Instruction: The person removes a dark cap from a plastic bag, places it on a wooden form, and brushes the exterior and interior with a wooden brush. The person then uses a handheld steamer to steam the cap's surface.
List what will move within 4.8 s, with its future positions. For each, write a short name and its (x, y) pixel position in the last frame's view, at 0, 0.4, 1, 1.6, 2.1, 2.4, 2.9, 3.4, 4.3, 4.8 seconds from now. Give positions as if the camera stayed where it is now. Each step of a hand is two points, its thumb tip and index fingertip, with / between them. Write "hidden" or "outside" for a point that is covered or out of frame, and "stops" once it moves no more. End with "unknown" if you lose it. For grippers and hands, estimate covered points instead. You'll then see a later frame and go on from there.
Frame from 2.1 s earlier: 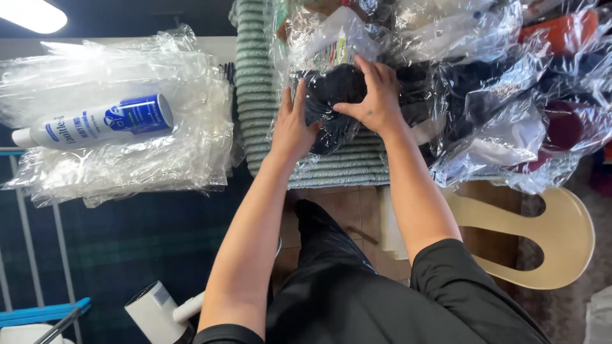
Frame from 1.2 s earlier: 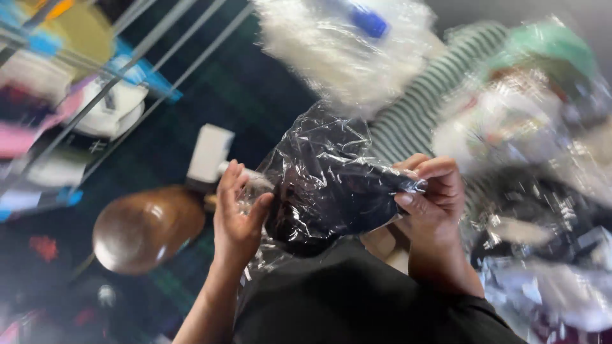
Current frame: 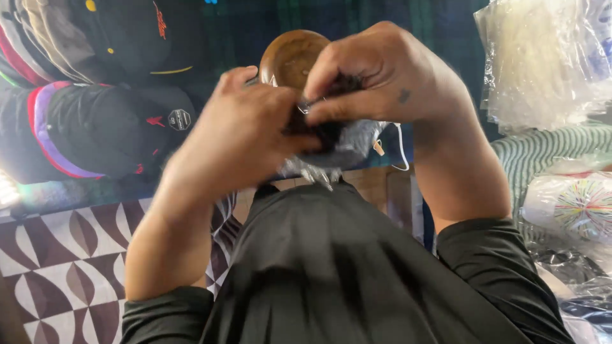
dark navy baseball cap: (335, 129) (246, 132) (239, 132) (198, 145) (231, 154) (229, 156) (235, 150) (261, 141) (334, 148) (334, 148)
clear plastic bag: (327, 148) (229, 120) (250, 120) (220, 134) (238, 141) (239, 142) (254, 126) (264, 127) (193, 117) (201, 96)
left hand: (317, 145)/(285, 123) (213, 167)/(202, 151) (200, 161)/(188, 149) (154, 184)/(128, 165) (187, 190)/(173, 160) (184, 196)/(174, 170) (183, 176)/(171, 163) (212, 173)/(197, 158) (39, 208)/(36, 200) (147, 142)/(57, 107)
right hand: (306, 120)/(314, 100) (349, 124)/(331, 87) (385, 78)/(389, 66) (386, 102)/(389, 122) (357, 127)/(349, 137) (400, 83)/(356, 131) (424, 77)/(405, 55) (314, 131)/(319, 127) (378, 120)/(378, 115) (372, 110)/(378, 103)

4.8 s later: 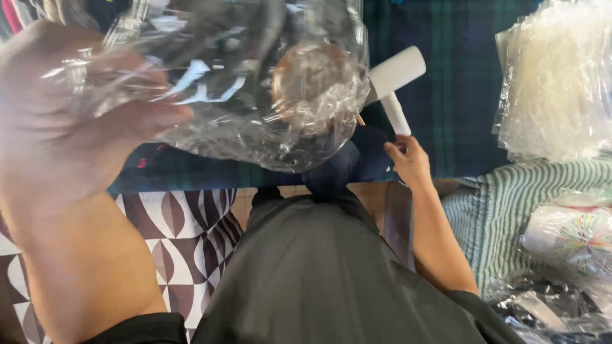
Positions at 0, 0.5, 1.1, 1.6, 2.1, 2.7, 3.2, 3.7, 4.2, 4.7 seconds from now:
clear plastic bag: (244, 86) (331, 83) (328, 76) (339, 147) (338, 4) (324, 12) (315, 13) (311, 15) (311, 11) (312, 6)
right hand: (389, 142)/(395, 136) (423, 99)/(419, 90) (409, 142)/(482, 50) (461, 76)/(492, 64) (406, 20)/outside (386, 10)/outside (352, 9)/(350, 15) (328, 10)/outside (329, 5)/outside (387, 103)/(398, 99)

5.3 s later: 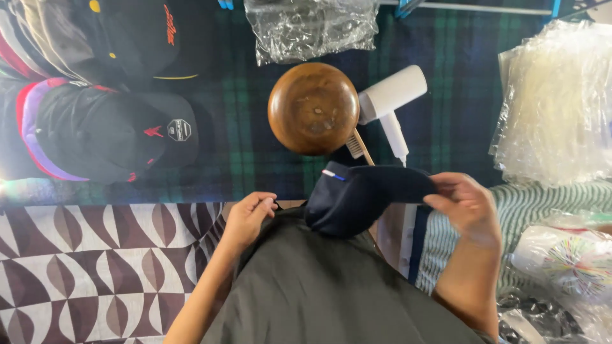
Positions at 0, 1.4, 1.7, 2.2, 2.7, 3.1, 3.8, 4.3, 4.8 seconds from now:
dark navy baseball cap: (356, 198) (196, 210) (240, 137) (259, 136) (259, 136) (259, 136) (259, 136) (241, 148) (236, 188)
clear plastic bag: (314, 29) (314, 29) (297, 21) (303, 25) (309, 34) stops
left hand: (270, 202)/(276, 197) (143, 142)/(154, 175) (225, 95)/(212, 115) (273, 37)/(272, 12) (303, 28)/(288, 7) (301, 27)/(280, 7) (292, 23)/(274, 10) (241, 135)/(212, 116) (226, 163)/(213, 164)
right hand: (423, 202)/(430, 179) (374, 64)/(369, 47) (334, 15)/outside (319, 56)/(326, 5) (312, 28)/(332, 7) (319, 30)/(337, 6) (326, 35)/(339, 13) (389, 42)/(388, 35) (323, 162)/(317, 155)

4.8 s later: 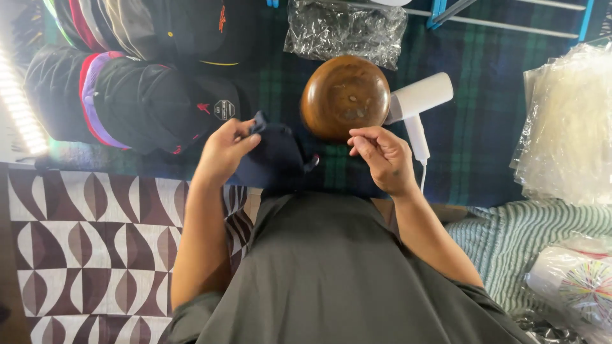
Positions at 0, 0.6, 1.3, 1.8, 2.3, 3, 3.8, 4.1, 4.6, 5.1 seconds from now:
dark navy baseball cap: (271, 158) (339, 201) (344, 166) (341, 102) (346, 86) (341, 116) (342, 114) stops
left hand: (260, 139)/(248, 138) (314, 206)/(307, 193) (323, 136)/(326, 127) (329, 49)/(324, 53) (295, 102)/(302, 108) (302, 146)/(299, 137) (295, 124)/(289, 109) (333, 71)/(337, 57) (325, 56)/(333, 58) (324, 55)/(334, 63)
right hand: (355, 139)/(350, 133) (333, 209)/(312, 178) (387, 149)/(371, 110) (381, 51)/(380, 46) (379, 66)/(381, 65) (399, 114)/(392, 112) (391, 130)/(392, 120) (383, 76)/(377, 64) (386, 73)/(373, 73) (384, 74)/(373, 74)

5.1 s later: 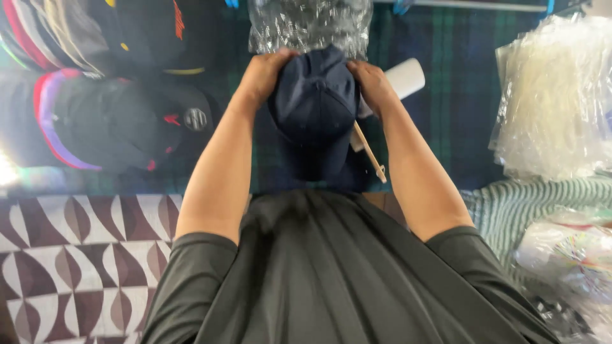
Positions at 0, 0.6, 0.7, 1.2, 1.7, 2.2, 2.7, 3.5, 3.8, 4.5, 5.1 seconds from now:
dark navy baseball cap: (314, 109) (312, 112) (312, 110) (313, 111) (314, 109) (312, 111) (307, 110) (306, 103) (304, 106) (302, 103) (303, 100)
wooden brush: (365, 148) (365, 148) (365, 148) (365, 148) hidden hidden hidden (347, 125) (372, 97) (372, 98) (358, 93)
left hand: (285, 54)/(298, 62) (290, 56)/(296, 62) (290, 55)/(297, 63) (267, 69)/(271, 75) (279, 141)/(279, 137) (275, 134)/(272, 127) (265, 123)/(260, 112) (277, 160)/(275, 152) stops
right hand: (350, 68)/(341, 68) (356, 88)/(353, 84) (359, 90)/(354, 89) (362, 99)/(359, 92) (347, 135)/(350, 123) (344, 136)/(349, 118) (336, 143)/(345, 120) (366, 155)/(371, 137) (375, 131)/(382, 110) (377, 131)/(384, 112) (373, 127)/(377, 107)

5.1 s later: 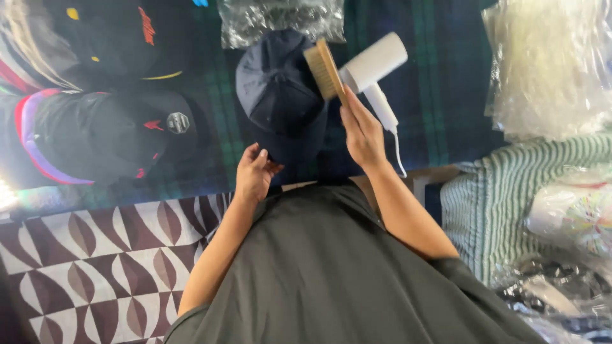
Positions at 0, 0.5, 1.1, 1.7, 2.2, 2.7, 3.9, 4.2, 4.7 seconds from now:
wooden brush: (329, 76) (321, 78) (286, 122) (210, 116) (218, 123) (230, 126) (229, 142) (252, 143) (285, 150)
white handheld steamer: (373, 67) (373, 67) (373, 67) (373, 67) (367, 74) (401, 74) (380, 84) stops
left hand: (263, 155)/(261, 148) (262, 156)/(261, 149) (262, 155)/(262, 149) (236, 140)/(249, 143) (226, 137)/(244, 145) (234, 145)/(251, 152) (241, 156)/(240, 152) (261, 163)/(270, 163) (262, 151)/(262, 146)
right hand: (349, 110)/(351, 89) (346, 105)/(347, 86) (313, 156)/(309, 138) (294, 149)/(291, 139) (367, 109)/(378, 82) (382, 110)/(406, 90) (318, 96)/(327, 76) (274, 180)/(269, 155) (313, 157)/(315, 152)

